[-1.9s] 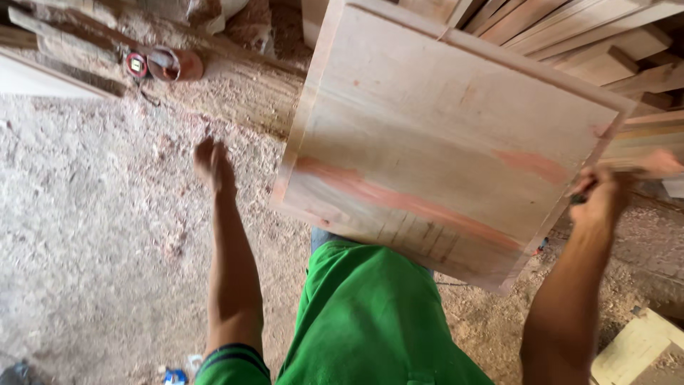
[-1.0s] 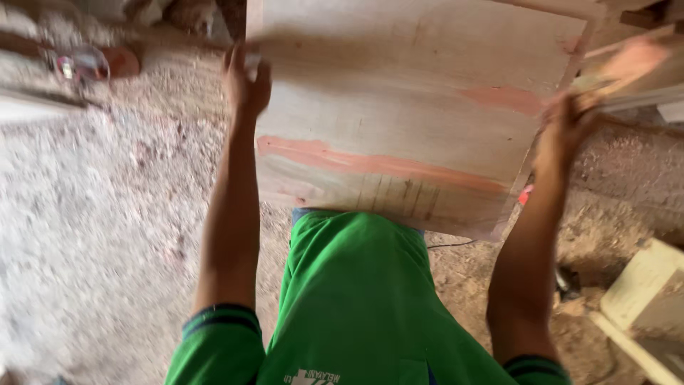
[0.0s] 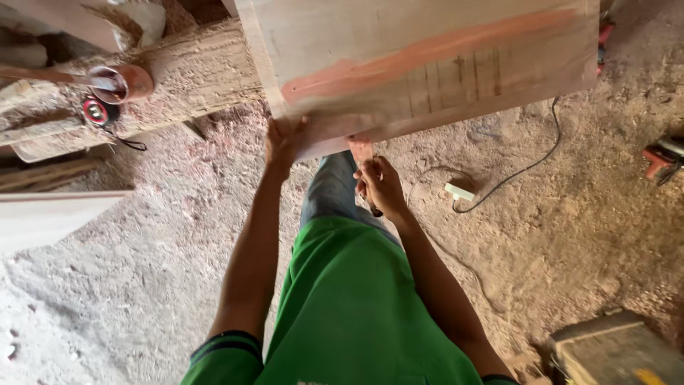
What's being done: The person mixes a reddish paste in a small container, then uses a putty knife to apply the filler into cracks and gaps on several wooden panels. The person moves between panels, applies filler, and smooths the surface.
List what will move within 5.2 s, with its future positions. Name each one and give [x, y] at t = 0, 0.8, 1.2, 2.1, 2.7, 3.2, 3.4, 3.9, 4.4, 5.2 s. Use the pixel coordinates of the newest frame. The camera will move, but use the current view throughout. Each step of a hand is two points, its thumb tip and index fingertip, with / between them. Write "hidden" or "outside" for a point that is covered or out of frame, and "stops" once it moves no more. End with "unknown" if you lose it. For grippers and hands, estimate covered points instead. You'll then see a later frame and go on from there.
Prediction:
square wooden panel: [417, 32] [413, 38] [413, 32] [414, 42] [408, 34] [397, 37] [398, 36] [395, 16] [396, 20] outside
putty knife: [366, 169] [357, 169] [357, 162] [354, 159] [353, 154] [359, 152] [371, 163] [388, 47] outside outside
left hand: [307, 123]/[288, 125] [311, 135]/[312, 118] [307, 123]/[272, 120] [306, 123]/[276, 123] [316, 137]/[296, 121] [311, 129]/[292, 125] [308, 131]/[294, 130] [307, 131]/[294, 132] [351, 152]/[348, 153] [400, 79]/[411, 75]
right hand: [365, 167]/[364, 170] [357, 175]/[364, 152] [354, 176]/[361, 152] [350, 170]/[354, 151] [344, 163]/[353, 153] [344, 172]/[354, 152] [364, 180]/[367, 170] [389, 69]/[387, 36] outside outside

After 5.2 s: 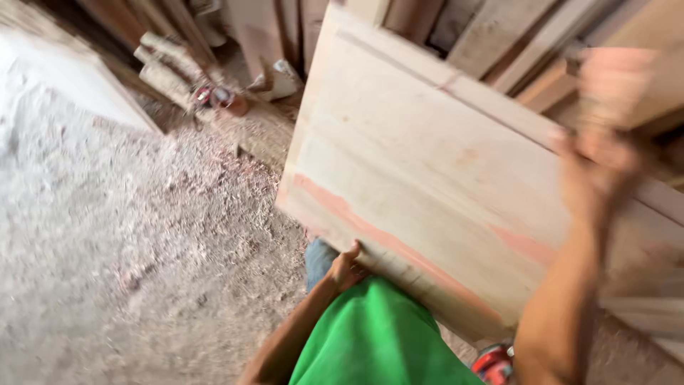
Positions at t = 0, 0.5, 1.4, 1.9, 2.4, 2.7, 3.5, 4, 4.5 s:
square wooden panel: [449, 182] [464, 159] [432, 181] [404, 264] [377, 301] [379, 290] [408, 210] stops
putty knife: [607, 112] [676, 187] [661, 241] [481, 372] outside outside [436, 277] [451, 259] [323, 201]
left hand: [356, 242]/[367, 247] [386, 202]/[398, 205] [355, 243]/[365, 245] [275, 339]/[331, 344] [294, 346]/[324, 346] [295, 341]/[321, 339] [294, 251]/[310, 246] [391, 261]/[401, 239] [252, 181]/[251, 185]
right hand: [561, 145]/[580, 160] [612, 178]/[634, 200] [591, 253]/[617, 277] [393, 331]/[403, 341] outside outside [420, 286]/[422, 293] [444, 265]/[438, 267] [320, 211]/[322, 190]

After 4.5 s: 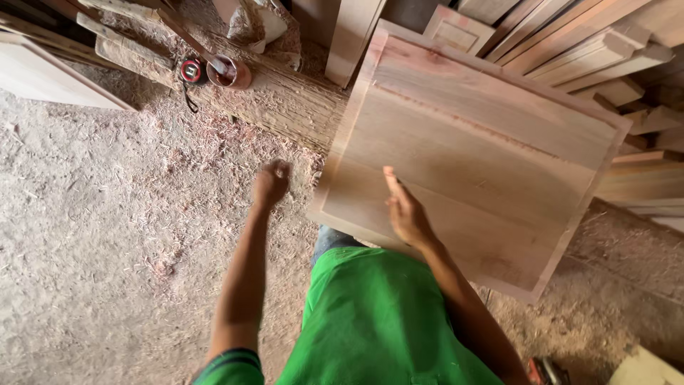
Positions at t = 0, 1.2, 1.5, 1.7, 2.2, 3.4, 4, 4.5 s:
square wooden panel: [470, 158] [459, 150] [460, 141] [460, 142] [462, 155] [458, 163] [461, 165] [465, 170]
putty knife: [395, 187] [364, 159] [370, 165] [386, 171] [472, 215] [442, 224] [493, 218] [546, 240]
left hand: [286, 165]/[282, 166] [319, 177]/[326, 182] [322, 180]/[325, 191] [323, 180]/[324, 189] [324, 182]/[315, 188] [317, 183]/[320, 194] [370, 216]/[370, 212] [392, 231]/[378, 229]
right hand: [393, 198]/[392, 175] [352, 165]/[344, 150] [357, 169]/[357, 161] [376, 176]/[375, 168] [452, 215]/[448, 205] [437, 232]/[442, 210] [483, 216]/[484, 217] [541, 244]/[533, 230]

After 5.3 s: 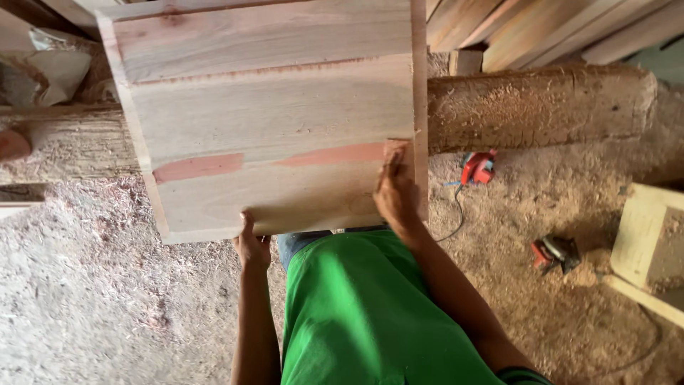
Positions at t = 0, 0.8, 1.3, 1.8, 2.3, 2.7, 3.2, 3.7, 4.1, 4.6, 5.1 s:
square wooden panel: [278, 115] [275, 113] [271, 116] [277, 110] [271, 117] [271, 120] [270, 117] [272, 132] stops
putty knife: [393, 163] [436, 166] [428, 172] [396, 214] [381, 223] [402, 214] [406, 203] [412, 204] [405, 220] [401, 212] [428, 207]
left hand: [244, 212]/[249, 213] [243, 211]/[247, 209] [241, 215]/[251, 211] [244, 213]/[256, 210] [272, 211]/[292, 208] [272, 212]/[290, 209] [280, 215]/[294, 205] stops
right hand: [384, 173]/[400, 153] [428, 155]/[421, 154] [408, 163]/[410, 166] [392, 219]/[394, 200] [378, 239]/[383, 217] [395, 217]/[387, 214] [405, 208]/[398, 201] [410, 208]/[404, 202] [395, 221]/[387, 217] [393, 213]/[392, 203] [424, 212]/[414, 197]

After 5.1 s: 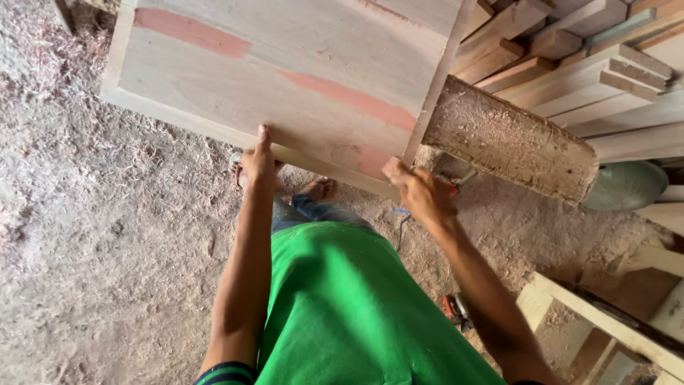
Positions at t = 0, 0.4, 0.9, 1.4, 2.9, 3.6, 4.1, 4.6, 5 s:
square wooden panel: [289, 41] [291, 37] [297, 44] [310, 35] [310, 35] [310, 35] [310, 35] [301, 33] [297, 31]
putty knife: [408, 176] [404, 171] [402, 191] [321, 99] outside outside outside outside outside
left hand: [262, 125]/[272, 133] [264, 124]/[274, 137] [247, 142]/[262, 142] [187, 167]/[184, 178] outside outside outside [100, 33]/[115, 43] [91, 27]/[112, 41]
right hand: [404, 180]/[399, 164] [405, 174]/[399, 171] [391, 202]/[398, 172] [315, 114]/[319, 100] outside outside outside outside outside

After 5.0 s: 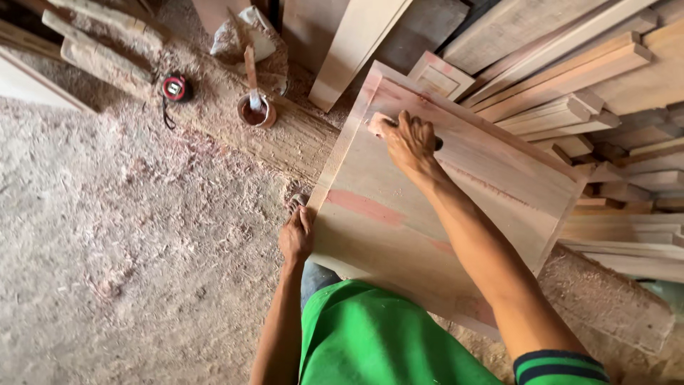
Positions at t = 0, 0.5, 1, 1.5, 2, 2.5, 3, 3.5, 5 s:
putty knife: [398, 130] [450, 151] [397, 123] [458, 165] [484, 199] [423, 187] [475, 173] [559, 224] [567, 228]
right hand: [397, 140]/[389, 129] [444, 157]/[445, 162] [393, 123]/[395, 130] [446, 168]/[439, 169] [478, 197]/[486, 184] [414, 182]/[426, 174] [469, 175]/[469, 174] [549, 224]/[547, 214] [563, 234]/[558, 233]

